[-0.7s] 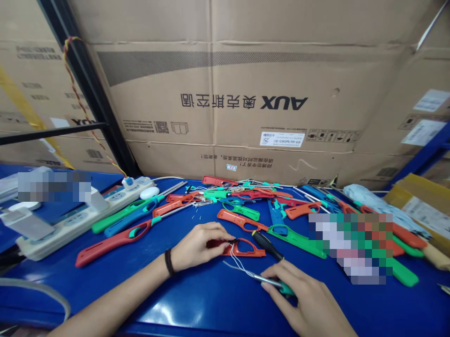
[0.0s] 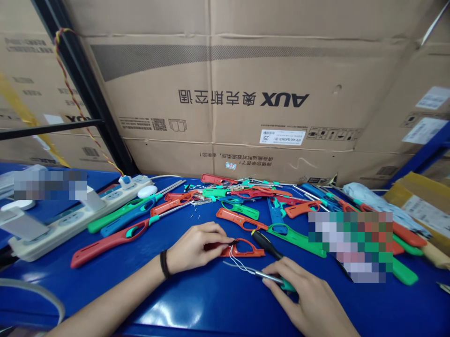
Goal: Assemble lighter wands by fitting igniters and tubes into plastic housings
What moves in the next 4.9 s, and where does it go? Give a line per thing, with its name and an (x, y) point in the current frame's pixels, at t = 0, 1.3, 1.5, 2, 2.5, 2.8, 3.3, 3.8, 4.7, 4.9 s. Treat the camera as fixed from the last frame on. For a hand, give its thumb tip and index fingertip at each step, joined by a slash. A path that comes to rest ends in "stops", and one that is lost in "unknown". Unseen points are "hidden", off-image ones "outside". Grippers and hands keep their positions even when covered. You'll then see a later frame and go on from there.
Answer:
metal wand tube with green collar and wired igniter: (283, 283) (286, 284) (286, 284) (286, 284) (286, 284) (286, 284) (286, 284) (286, 284) (282, 275) (280, 270)
left hand: (226, 247)/(237, 244) (227, 246)/(233, 243) (227, 245)/(233, 242) (226, 243)/(232, 243) (225, 244)/(231, 246) (225, 247)/(229, 248) (222, 259)/(233, 249) (226, 258)/(237, 246) (221, 255)/(233, 249) (220, 255)/(233, 248)
right hand: (270, 277)/(264, 279) (236, 252)/(235, 255) (237, 250)/(235, 255) (238, 247)/(236, 253) (239, 245)/(236, 251) (238, 248)/(234, 241) (240, 248)/(236, 242) (245, 245)/(240, 250) (258, 268)/(252, 270) (256, 258)/(251, 261)

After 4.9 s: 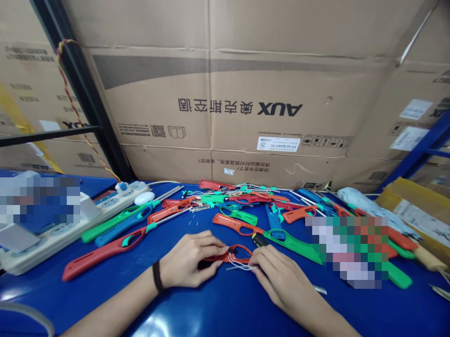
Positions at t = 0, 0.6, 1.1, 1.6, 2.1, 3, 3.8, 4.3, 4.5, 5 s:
metal wand tube with green collar and wired igniter: (280, 277) (274, 270) (280, 264) (282, 266) (278, 263) (274, 258) (274, 257) (276, 258) stops
left hand: (220, 263)/(232, 256) (222, 264)/(230, 255) (230, 260)/(232, 256) (230, 263)/(236, 262) (230, 262)/(237, 259) (229, 263)/(237, 261) (231, 262)/(238, 259) stops
right hand: (255, 266)/(250, 269) (251, 270)/(248, 272) (254, 258)/(246, 261) (253, 263)/(246, 263) (251, 265)/(246, 265) (253, 261)/(247, 264) (253, 259)/(245, 261) (252, 259)/(246, 262) (252, 258)/(246, 261) (253, 256)/(244, 259)

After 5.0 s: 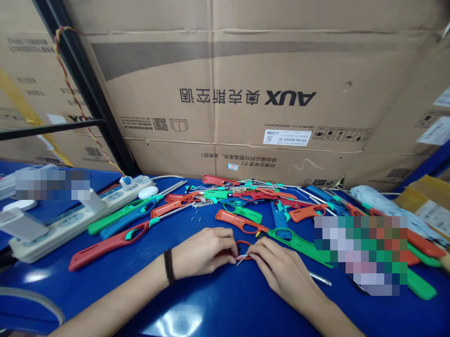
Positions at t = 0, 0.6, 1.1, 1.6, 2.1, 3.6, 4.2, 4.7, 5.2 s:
metal wand tube with green collar and wired igniter: (283, 266) (282, 261) (282, 263) (283, 261) (280, 261) stops
left hand: (235, 260)/(237, 262) (235, 257)/(240, 258) (234, 259)/(239, 260) (234, 261)/(240, 266) (230, 259)/(228, 259) (229, 242)/(223, 249) (231, 247)/(233, 251) (234, 253)/(233, 260) (244, 269)/(255, 253)
right hand: (256, 255)/(247, 257) (256, 255)/(250, 257) (256, 254)/(248, 257) (257, 259)/(248, 259) (259, 267)/(240, 253) (262, 262)/(250, 254) (262, 258)/(249, 249) (263, 254)/(255, 249) (263, 256)/(256, 252)

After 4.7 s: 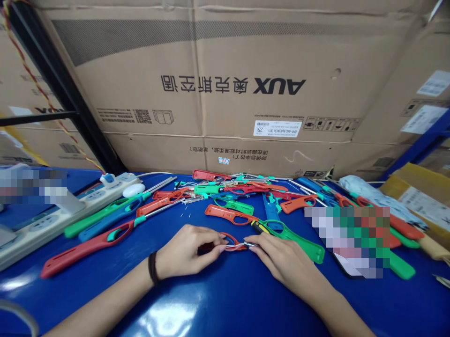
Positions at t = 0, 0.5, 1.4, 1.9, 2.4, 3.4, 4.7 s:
metal wand tube with green collar and wired igniter: (273, 251) (270, 251) (271, 254) (272, 256) (271, 255) (271, 255) (268, 260)
left hand: (224, 248)/(223, 256) (234, 263)/(246, 246) (228, 259)/(238, 246) (229, 255)/(231, 249) (230, 260)/(225, 249) (232, 263)/(222, 256) (232, 263)/(223, 257)
right hand: (254, 247)/(246, 243) (254, 249)/(246, 246) (248, 251)/(247, 253) (253, 255)/(251, 255) (252, 254)/(248, 252) (252, 254)/(242, 251) (263, 263)/(242, 255)

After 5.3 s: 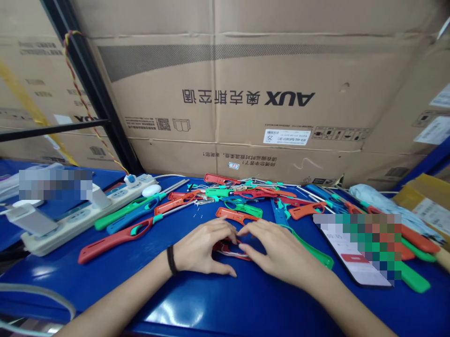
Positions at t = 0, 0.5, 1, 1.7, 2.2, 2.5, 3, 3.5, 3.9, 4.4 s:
left hand: (237, 275)/(237, 247) (225, 248)/(227, 249) (227, 253)/(226, 252) (226, 248)/(227, 244) (227, 246)/(233, 238) (229, 247)/(234, 239) (230, 246)/(234, 237) (231, 246)/(234, 239) (231, 248)/(236, 240) (232, 252)/(236, 243)
right hand: (246, 245)/(240, 238) (235, 250)/(233, 252) (239, 252)/(235, 254) (245, 251)/(236, 251) (240, 245)/(236, 248) (239, 245)/(236, 249) stops

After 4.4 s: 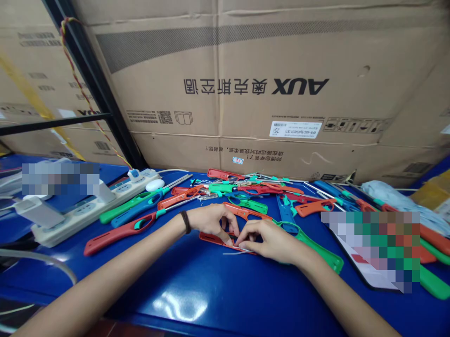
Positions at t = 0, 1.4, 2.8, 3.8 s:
right hand: (242, 245)/(237, 248) (246, 248)/(239, 250) (246, 246)/(242, 250) (232, 258)/(230, 257)

